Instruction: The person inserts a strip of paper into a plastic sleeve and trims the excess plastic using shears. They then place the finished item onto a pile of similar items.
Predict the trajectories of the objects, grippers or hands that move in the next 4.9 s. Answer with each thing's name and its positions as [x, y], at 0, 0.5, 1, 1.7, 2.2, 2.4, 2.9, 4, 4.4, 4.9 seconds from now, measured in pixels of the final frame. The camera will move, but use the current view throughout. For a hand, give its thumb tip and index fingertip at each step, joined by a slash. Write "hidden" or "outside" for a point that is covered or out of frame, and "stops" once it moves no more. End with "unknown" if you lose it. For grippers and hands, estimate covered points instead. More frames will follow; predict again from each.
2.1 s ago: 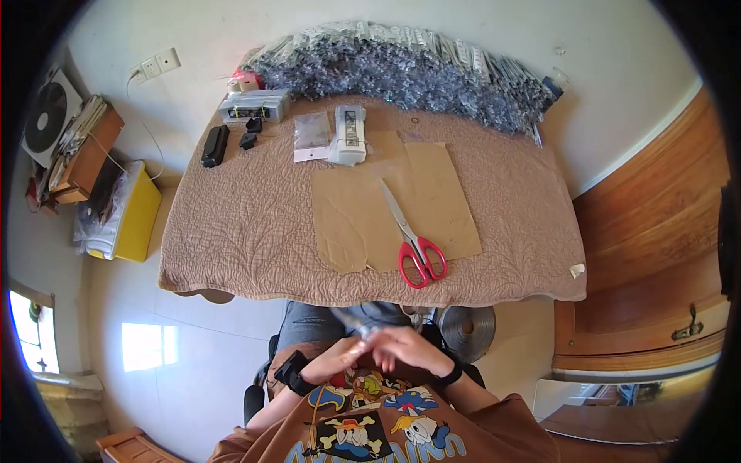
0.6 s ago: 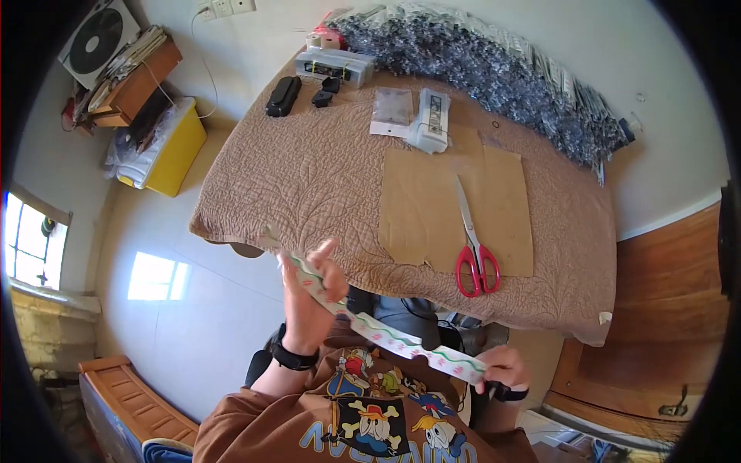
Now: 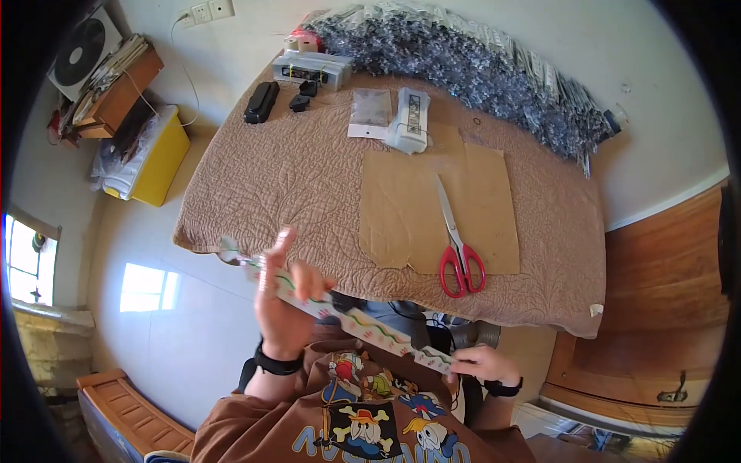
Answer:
red-handled shears: [455, 240] [455, 240] [455, 240] [455, 240] [455, 240] [455, 240] [455, 240] [433, 255] [358, 347] [431, 272]
floral patterned paper strip: [345, 317] [370, 307] [380, 314] [310, 310] [354, 310] [332, 300] [223, 305] [266, 300] [271, 312] [284, 290]
left hand: [258, 257]/[304, 230] [377, 291]/[400, 282] [356, 300]/[381, 263] [239, 231]/[272, 208] [372, 304]/[373, 271] [345, 286]/[365, 266] [65, 250]/[68, 248] [264, 283]/[281, 259] [274, 295]/[282, 268] [304, 279]/[323, 267]
right hand: [454, 369]/[451, 369] [408, 347]/[393, 351] [424, 359]/[406, 373] [442, 392]/[425, 390] [389, 336]/[386, 355] [388, 354]/[380, 355] [486, 325]/[488, 321] [440, 298]/[436, 262] [370, 394]/[349, 347] [427, 311]/[435, 281]

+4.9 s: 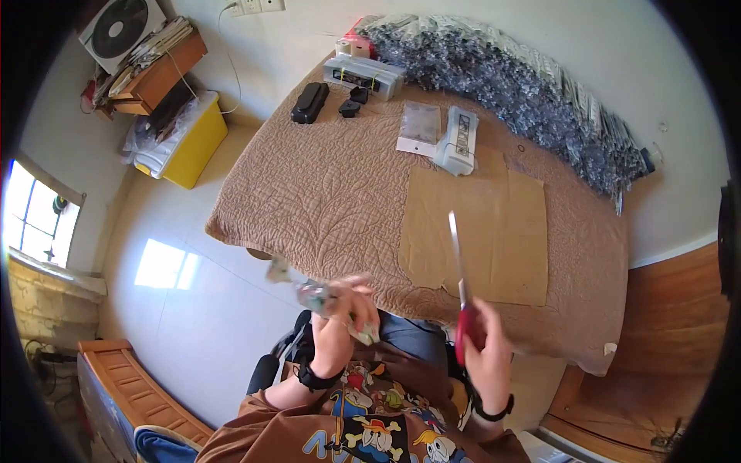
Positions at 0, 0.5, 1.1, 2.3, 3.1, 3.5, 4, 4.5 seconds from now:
red-handled shears: [463, 295] [484, 265] stops
floral patterned paper strip: [321, 299] [416, 331] [420, 366] [403, 341] [421, 276] [541, 238] [567, 235] [570, 247]
stack of printed plastic sleeves: [460, 141] [460, 141] [460, 141] [460, 141] [460, 141] [466, 135] [464, 113] [489, 301]
left hand: [343, 291]/[363, 281] [431, 347]/[446, 342] [431, 395]/[410, 385] [422, 325]/[439, 333] [421, 252]/[437, 241] [479, 165]/[463, 117] [453, 110]/[441, 98] [459, 286]/[483, 286]
right hand: [456, 334]/[468, 306] [420, 346]/[432, 308] [439, 361]/[434, 352] [450, 334]/[455, 322] [447, 303]/[442, 290] [542, 258]/[542, 248] [560, 259]/[559, 252] [560, 272]/[561, 264]

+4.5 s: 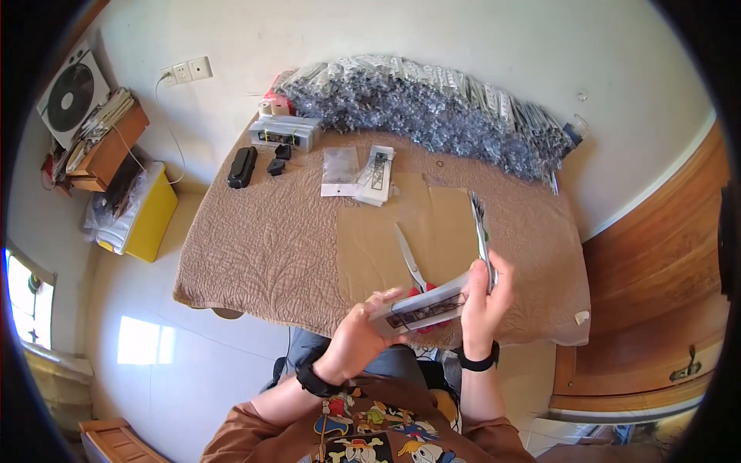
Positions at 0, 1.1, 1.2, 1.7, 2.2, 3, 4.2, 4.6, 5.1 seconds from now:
floral patterned paper strip: [483, 241] [339, 352] [327, 358] [357, 266] [446, 255] [296, 337] [327, 331] [318, 326] [381, 236]
stack of printed plastic sleeves: [423, 309] [371, 328] [353, 335] [360, 339] [369, 331] [353, 307] [362, 338] [366, 331] [397, 349]
left hand: [387, 301]/[412, 297] [366, 306]/[402, 317] [354, 299]/[382, 302] [372, 329]/[388, 316] [321, 305]/[334, 280] [345, 274]/[368, 273] [338, 270]/[359, 269] [339, 283]/[364, 282] [353, 290]/[380, 296]
right hand: [479, 266]/[479, 259] [382, 357]/[378, 353] [371, 365]/[367, 357] [376, 302]/[372, 286] [440, 293]/[441, 284] [350, 325]/[345, 316] [364, 354]/[365, 336] [368, 320]/[371, 303] [409, 258]/[406, 245]

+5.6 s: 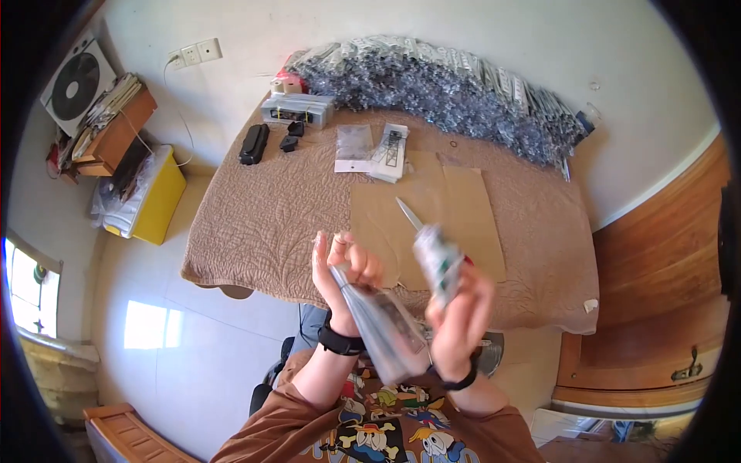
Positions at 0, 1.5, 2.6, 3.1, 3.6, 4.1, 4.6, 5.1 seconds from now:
floral patterned paper strip: [438, 262] [418, 242] [384, 209] [437, 131] [448, 166] [449, 240] [434, 262] [402, 274]
stack of printed plastic sleeves: [382, 325] [365, 324] [380, 280] [370, 307] [334, 281] [327, 232] stops
small black rubber band: hidden hidden [380, 249] [406, 210] [427, 176] [445, 148] stops
left hand: [320, 236]/[351, 240] [311, 237]/[349, 233] [387, 275]/[386, 261] [377, 297]/[392, 281] [323, 269]/[354, 249] [319, 223]/[304, 193] [364, 287]/[378, 272] [412, 332]/[420, 322]
right hand: [463, 292]/[454, 271] [440, 283]/[432, 271] [396, 259]/[393, 249] [434, 152]/[438, 151] [455, 187]/[450, 183] [459, 268]/[451, 261] [452, 298]/[442, 293] [424, 308]/[415, 307]

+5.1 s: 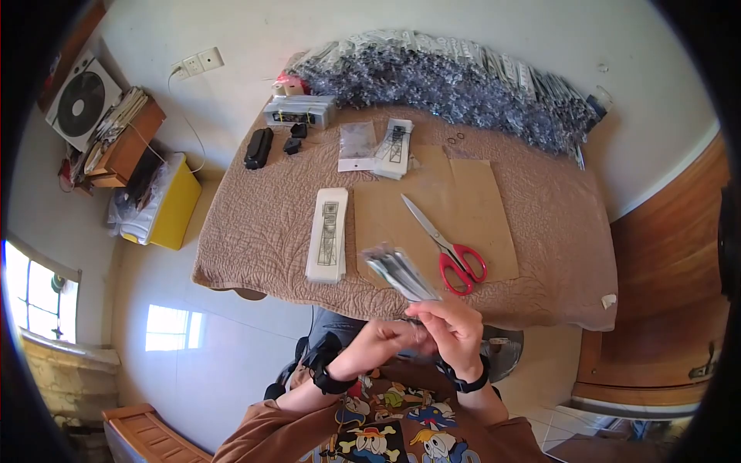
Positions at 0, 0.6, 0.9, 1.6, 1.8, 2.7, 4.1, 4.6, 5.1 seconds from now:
floral patterned paper strip: [401, 274] [394, 316] [388, 317] [424, 316] [420, 323] [417, 309] [488, 282] [549, 255] [549, 255]
single clear plastic sleeve: [376, 256] [365, 257] [360, 256] [351, 262] [366, 258] [387, 271] [488, 282] [549, 255] [549, 255]
left hand: [415, 334]/[424, 323] [356, 265]/[374, 259] [352, 267]/[369, 260] [355, 274]/[369, 271] [374, 286]/[388, 288] [395, 296]/[410, 285] [397, 328]/[431, 320] [397, 372]/[413, 369] [376, 345]/[389, 348]
right hand: [424, 310]/[415, 309] [413, 342]/[409, 331] [405, 339]/[402, 324] [440, 332]/[434, 325] [441, 335]/[431, 330] [439, 324]/[426, 322] [529, 311]/[528, 296] [487, 337]/[479, 328] [398, 313]/[401, 306]

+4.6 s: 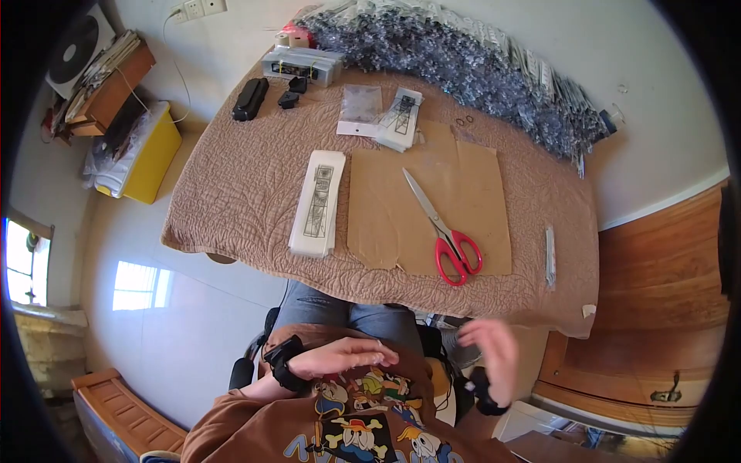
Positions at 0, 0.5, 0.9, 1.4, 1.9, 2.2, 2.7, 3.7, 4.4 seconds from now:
floral patterned paper strip: hidden hidden [325, 356] [298, 320] [322, 324] [353, 321] [333, 334] [352, 309] [291, 311]
left hand: [381, 361]/[396, 358] [359, 328]/[371, 332] [259, 341]/[315, 323] [305, 310]/[336, 292] [234, 268]/[260, 247] [318, 300]/[347, 275] [245, 267]/[294, 246] [369, 291]/[389, 283] [207, 238]/[229, 216]
right hand: [478, 333]/[471, 322] [381, 294]/[386, 288] [416, 367]/[414, 366] [378, 336]/[373, 316] [441, 363]/[438, 370] [383, 349]/[375, 357] [444, 380]/[431, 379] [382, 331]/[366, 334] [424, 387]/[418, 389]

